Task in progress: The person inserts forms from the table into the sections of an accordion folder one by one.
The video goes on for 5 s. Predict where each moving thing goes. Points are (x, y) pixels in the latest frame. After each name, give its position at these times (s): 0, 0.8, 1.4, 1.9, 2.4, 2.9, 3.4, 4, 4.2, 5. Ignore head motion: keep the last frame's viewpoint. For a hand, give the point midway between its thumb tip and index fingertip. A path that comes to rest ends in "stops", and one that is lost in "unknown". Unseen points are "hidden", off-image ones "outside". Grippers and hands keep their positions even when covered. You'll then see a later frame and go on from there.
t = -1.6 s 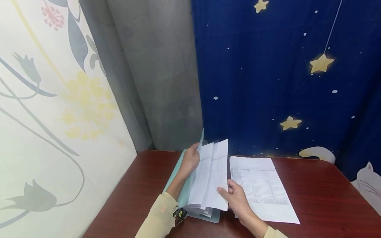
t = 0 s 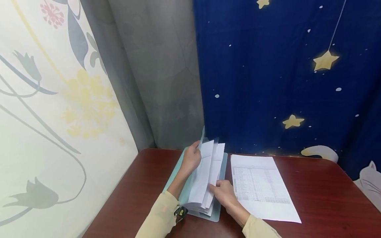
right hand: (206, 189) (208, 183) (206, 182) (210, 178) (216, 182) (240, 184) (264, 190) (280, 197) (280, 200) (282, 203)

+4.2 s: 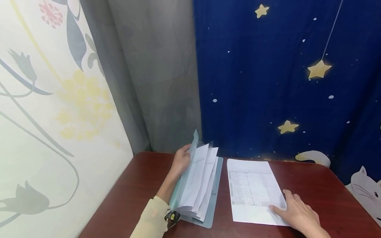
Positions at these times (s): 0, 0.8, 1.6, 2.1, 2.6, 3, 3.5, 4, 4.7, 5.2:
white printed form: (256, 190) (255, 191) (254, 192) (252, 193) (251, 184) (248, 180) (241, 182) (235, 179) (225, 174) (218, 175)
right hand: (276, 204) (278, 207) (278, 210) (273, 205) (269, 198) (267, 196) (260, 195) (254, 190) (240, 187) (229, 189)

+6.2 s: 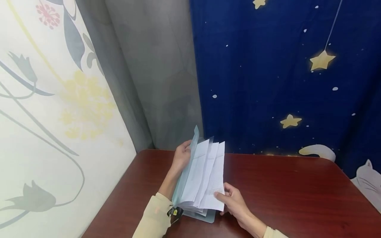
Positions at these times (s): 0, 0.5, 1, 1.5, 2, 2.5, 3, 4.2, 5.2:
teal accordion folder: (192, 182) (193, 182) (193, 182) (193, 183) (194, 184) (197, 185) (197, 185) (210, 184) hidden
white printed form: (212, 177) (208, 176) (207, 176) (208, 177) (210, 178) (213, 179) (218, 181) hidden hidden
left hand: (187, 144) (186, 144) (186, 143) (187, 144) (190, 145) (194, 145) (203, 147) (225, 160) unknown
right hand: (211, 193) (202, 194) (198, 196) (200, 195) (201, 196) (208, 196) (224, 201) (239, 202) unknown

